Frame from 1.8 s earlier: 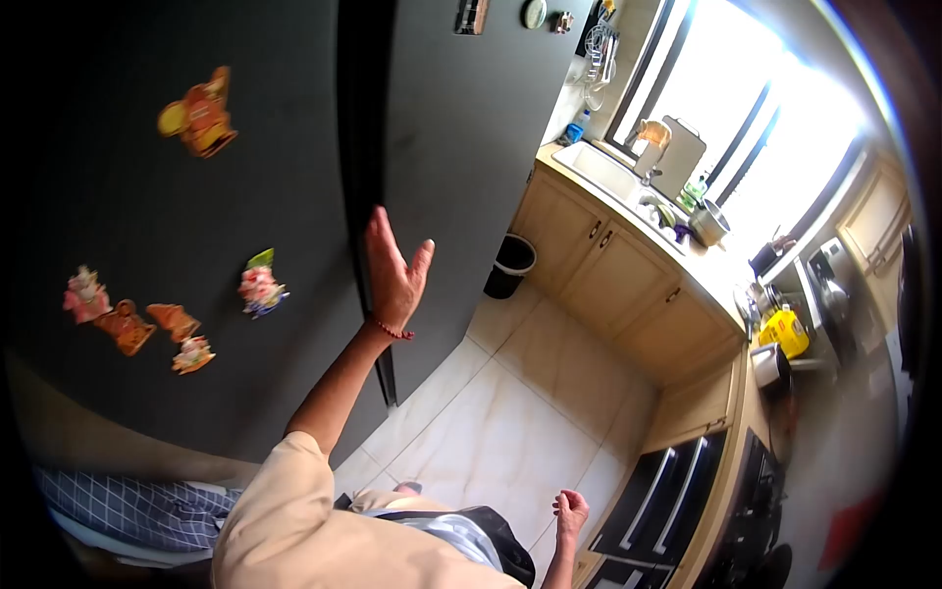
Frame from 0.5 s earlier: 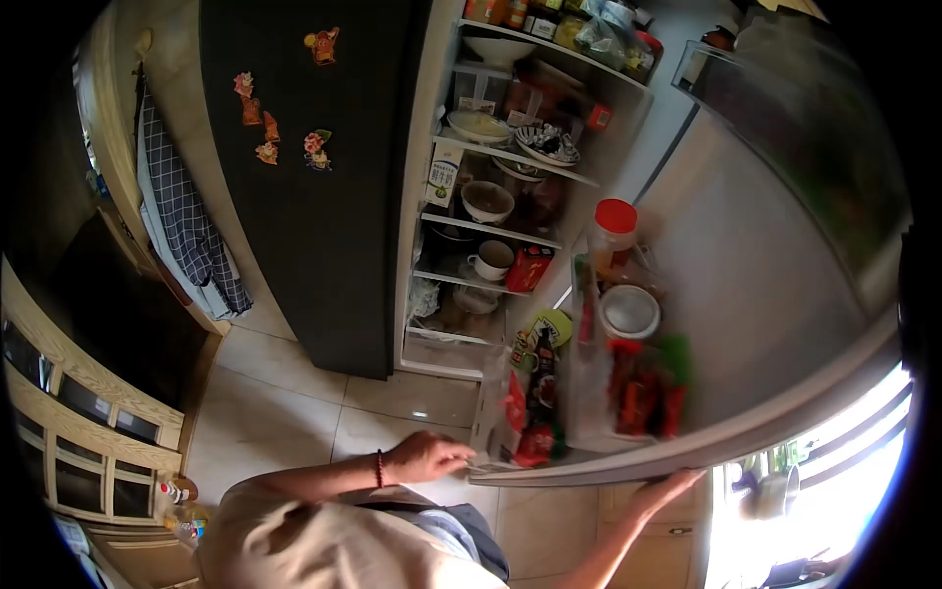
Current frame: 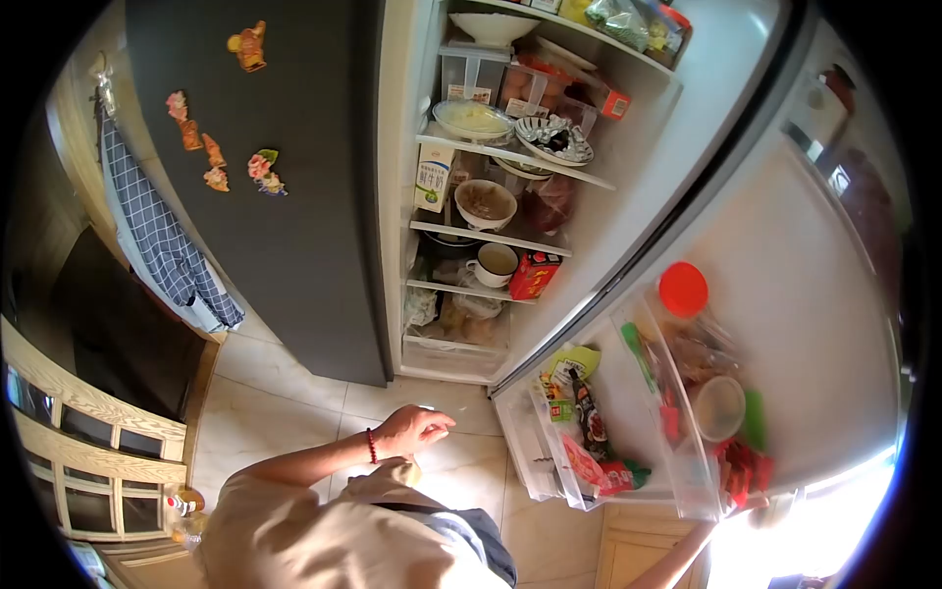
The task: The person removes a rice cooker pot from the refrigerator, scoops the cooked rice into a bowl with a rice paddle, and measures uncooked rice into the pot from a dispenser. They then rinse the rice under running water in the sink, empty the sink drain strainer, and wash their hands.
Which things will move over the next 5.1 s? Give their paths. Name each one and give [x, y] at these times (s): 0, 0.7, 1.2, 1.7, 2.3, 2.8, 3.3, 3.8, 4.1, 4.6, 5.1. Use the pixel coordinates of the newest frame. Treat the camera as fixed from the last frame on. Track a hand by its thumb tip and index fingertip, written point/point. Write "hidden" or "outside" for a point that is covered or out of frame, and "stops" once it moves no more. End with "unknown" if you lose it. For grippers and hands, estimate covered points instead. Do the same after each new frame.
dark gray refrigerator door: [751, 353] [729, 409] [733, 426] [725, 423] [710, 398] [709, 363] [606, 240] [572, 264] [572, 264] [572, 264] hidden
black rice cooker pot: [450, 246] hidden hidden [456, 241] [458, 249] [423, 373] [350, 460] [376, 470] [486, 479] [720, 530] [750, 539]
white rice paddle: hidden hidden hidden hidden [434, 534] [434, 534] [434, 534] [434, 534] [434, 534] [434, 534] [756, 537]
left hand: [445, 435]/[451, 426] [455, 231]/[456, 240] [447, 226]/[452, 233] [444, 234]/[454, 239] [444, 282]/[448, 288] [390, 393]/[402, 398] [363, 442]/[371, 449] [404, 439]/[411, 444] [489, 464]/[490, 466] [682, 518]/[681, 519] [740, 524]/[740, 523]
right hand: [731, 479]/[732, 473] [695, 427]/[697, 439] [695, 429]/[695, 441] [696, 438]/[695, 449] [694, 455]/[693, 463] [727, 488]/[725, 480] [559, 529]/[594, 536] [512, 522]/[523, 520] [581, 555]/[587, 551] [703, 560]/[708, 561] [757, 547]/[763, 542]

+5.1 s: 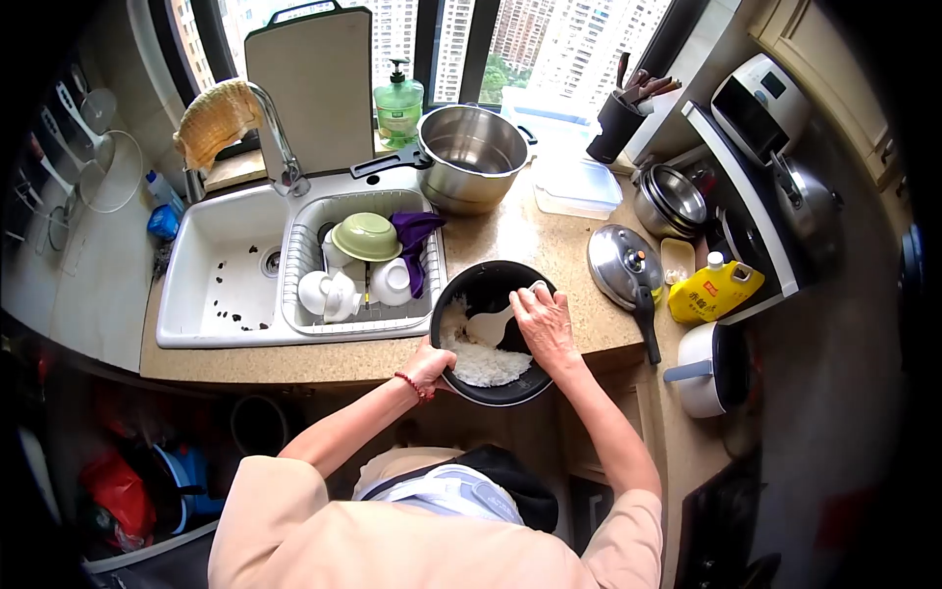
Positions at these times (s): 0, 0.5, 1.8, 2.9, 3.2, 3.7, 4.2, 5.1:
black rice cooker pot: [497, 333] [532, 263] [523, 239] [513, 227] [502, 221] [494, 220] stops
white rice paddle: [497, 321] [521, 260] [544, 266] [518, 274] [483, 255] [487, 259] [495, 251] [481, 262]
light green bowl: [367, 237] [367, 237] [367, 237] [367, 237] [367, 237] [367, 237] [360, 224] [419, 235]
cooked white rice: [483, 359] [483, 359] [483, 359] [500, 292] [472, 255] [479, 249] [479, 249] [464, 254]
left hand: [454, 363]/[455, 341] [484, 314]/[484, 307] [513, 301]/[507, 302] [479, 284]/[474, 276] [474, 282]/[475, 279] [404, 253]/[392, 204] [354, 229]/[375, 210] [408, 244]/[404, 218]
right hand: [524, 313]/[519, 294] [549, 269]/[550, 271] [573, 275]/[576, 274] [535, 278]/[540, 284] [501, 263]/[500, 270] [513, 263]/[512, 263] [513, 257]/[513, 258] [501, 260]/[501, 265]

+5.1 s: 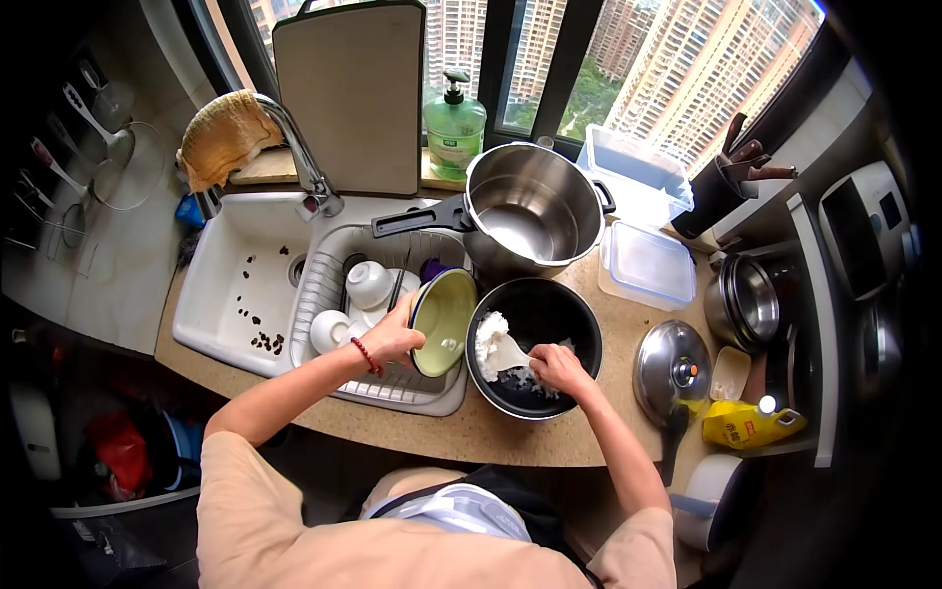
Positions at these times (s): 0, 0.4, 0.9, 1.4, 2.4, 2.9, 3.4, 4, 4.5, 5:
white rice paddle: [511, 355] [520, 328] [424, 290] [573, 334] [539, 348] [527, 356] [496, 340] [459, 337] [428, 326] [468, 359]
light green bowl: [442, 321] [434, 320] [389, 332] [439, 416] [459, 435] [437, 433] [396, 360] [394, 334] [393, 378] [396, 397]
cooked white rice: [493, 343] [481, 323] [435, 418] [435, 418] [435, 418] [435, 418] [435, 418] [397, 338] [573, 432] [573, 432]
left hand: [420, 342]/[426, 297] [409, 342]/[414, 294] [355, 373]/[370, 339] [390, 443]/[414, 407] [421, 454]/[435, 426] [399, 457]/[415, 427] [366, 394]/[370, 356] [372, 366]/[375, 325] [370, 408]/[379, 370] [351, 428]/[372, 382]
right hand: [533, 360]/[533, 362] [551, 339]/[552, 341] [472, 320]/[470, 317] [586, 357]/[585, 359] [567, 354]/[566, 355] [552, 349]/[551, 353] [514, 349]/[506, 350] [480, 336]/[482, 341] [468, 339]/[471, 340] [509, 385]/[505, 376]

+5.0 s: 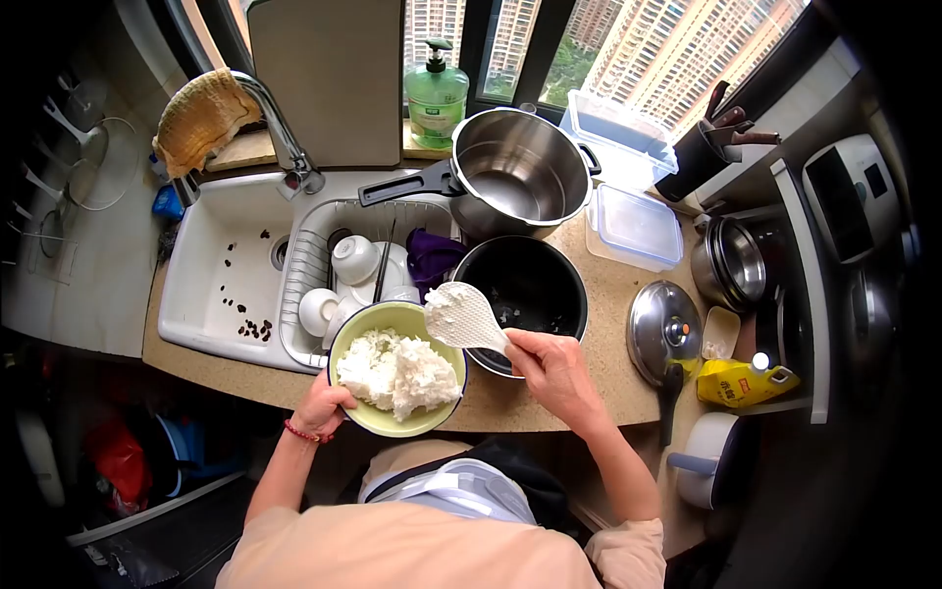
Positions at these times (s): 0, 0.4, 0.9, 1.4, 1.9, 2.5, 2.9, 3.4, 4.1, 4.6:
black rice cooker pot: [518, 303] [518, 303] [518, 303] [518, 303] [517, 306] [516, 306] [519, 313] [539, 329] [527, 330] [522, 312]
white rice paddle: [471, 321] [610, 321] [541, 299] [517, 284] [501, 341] [514, 316] [491, 287] [527, 309] [506, 349] [546, 304]
light green bowl: [397, 368] [576, 418] [598, 397] stops
left hand: [352, 406]/[369, 356] [536, 436]/[547, 391] [585, 401]/[582, 371] [509, 392]/[500, 385] [480, 341]/[452, 307] [478, 345]/[454, 307] [477, 348]/[452, 305] [481, 355]/[470, 294] [480, 365]/[468, 318] [467, 344]/[455, 277]
right hand: [514, 345]/[509, 337] [637, 353]/[628, 346] [569, 316]/[571, 318] [539, 300]/[540, 300] [533, 342]/[536, 342] [545, 323]/[547, 323] [517, 292]/[519, 293] [556, 319]/[557, 318] [535, 365]/[536, 364] [568, 325]/[570, 325]

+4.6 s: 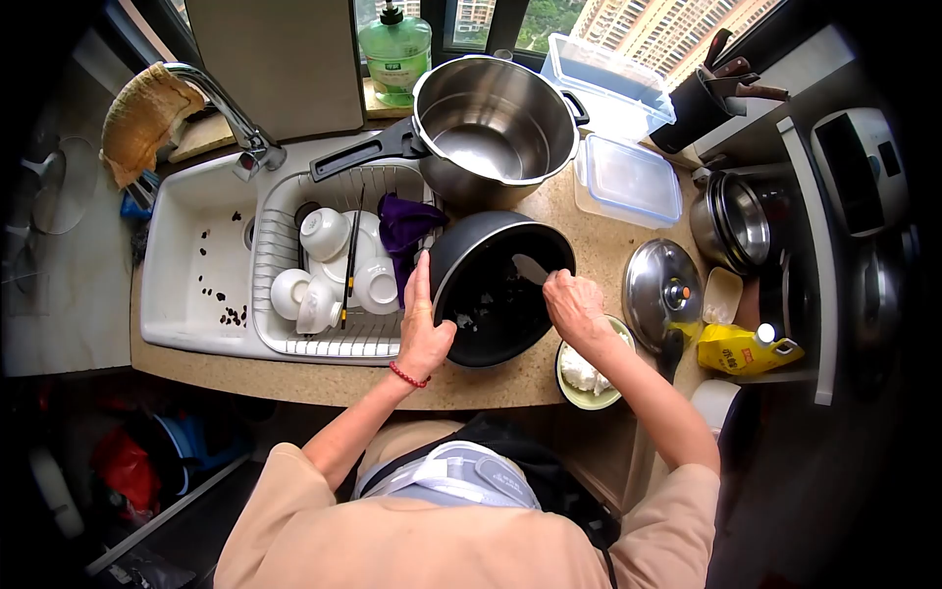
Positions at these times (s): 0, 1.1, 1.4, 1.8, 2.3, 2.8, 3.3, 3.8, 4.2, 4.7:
black rice cooker pot: [499, 289] [507, 297] [508, 294] [495, 290] [410, 367] [217, 438] [135, 363] [198, 254] [214, 257] [149, 302]
white rice paddle: [531, 271] [504, 287] [623, 337] [592, 354] [591, 368] [591, 368] [591, 368] hidden hidden hidden
left hand: [442, 323]/[423, 250] [446, 320]/[428, 256] [445, 323]/[431, 255] [438, 328]/[423, 273] [380, 429]/[373, 393] [225, 491]/[190, 454] [146, 469]/[135, 455] [163, 475]/[160, 471] [152, 471]/[151, 470] [70, 490]/[65, 500]
right hand: [557, 295]/[559, 295] [527, 322]/[512, 314] [632, 376]/[629, 358] [599, 390]/[603, 369] [509, 411]/[510, 372] [271, 462]/[273, 439] [169, 376]/[171, 365] [219, 273]/[223, 271] [233, 275]/[236, 275] [148, 298]/[156, 295]

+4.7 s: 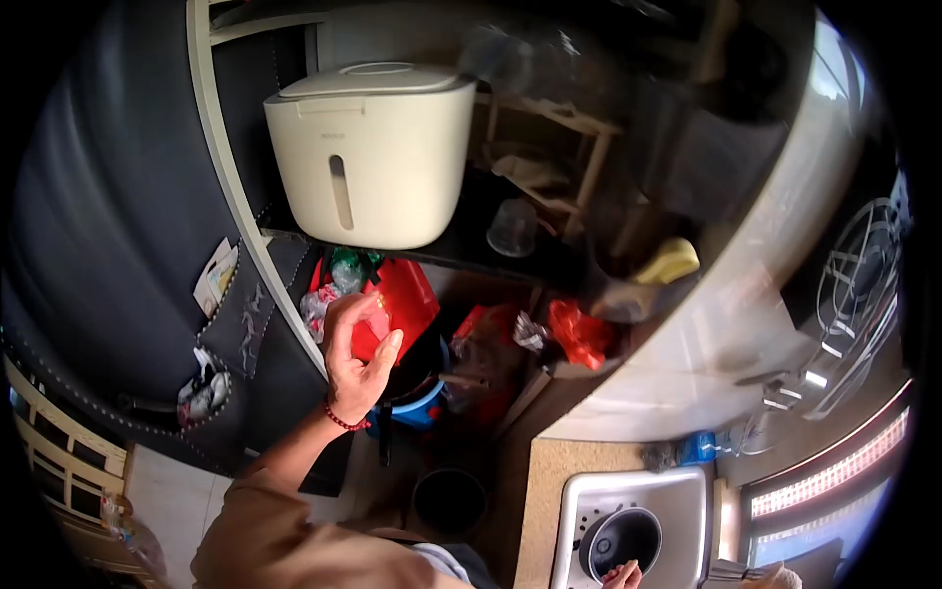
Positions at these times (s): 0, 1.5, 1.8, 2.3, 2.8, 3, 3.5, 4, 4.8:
white rice dispenser bin: [374, 159] [388, 160] [391, 164] [394, 160] [400, 158] [391, 156] [392, 159] [393, 158] [389, 166]
clear plastic measuring cup: hidden hidden hidden hidden hidden hidden [366, 90] [378, 85] [341, 47]
left hand: [395, 331]/[373, 295] [288, 96]/[291, 101] [289, 88]/[292, 99] [292, 95]/[289, 98] [288, 92]/[289, 78] [282, 89]/[276, 65] [286, 97]/[266, 61] stops
right hand: [631, 563]/[628, 563] [384, 148]/[385, 133] [382, 147]/[408, 137] [343, 120]/[360, 125] [315, 131]/[320, 135] [317, 128]/[322, 139] [385, 63]/[391, 73] [403, 57]/[408, 70] [389, 17]/[384, 35]

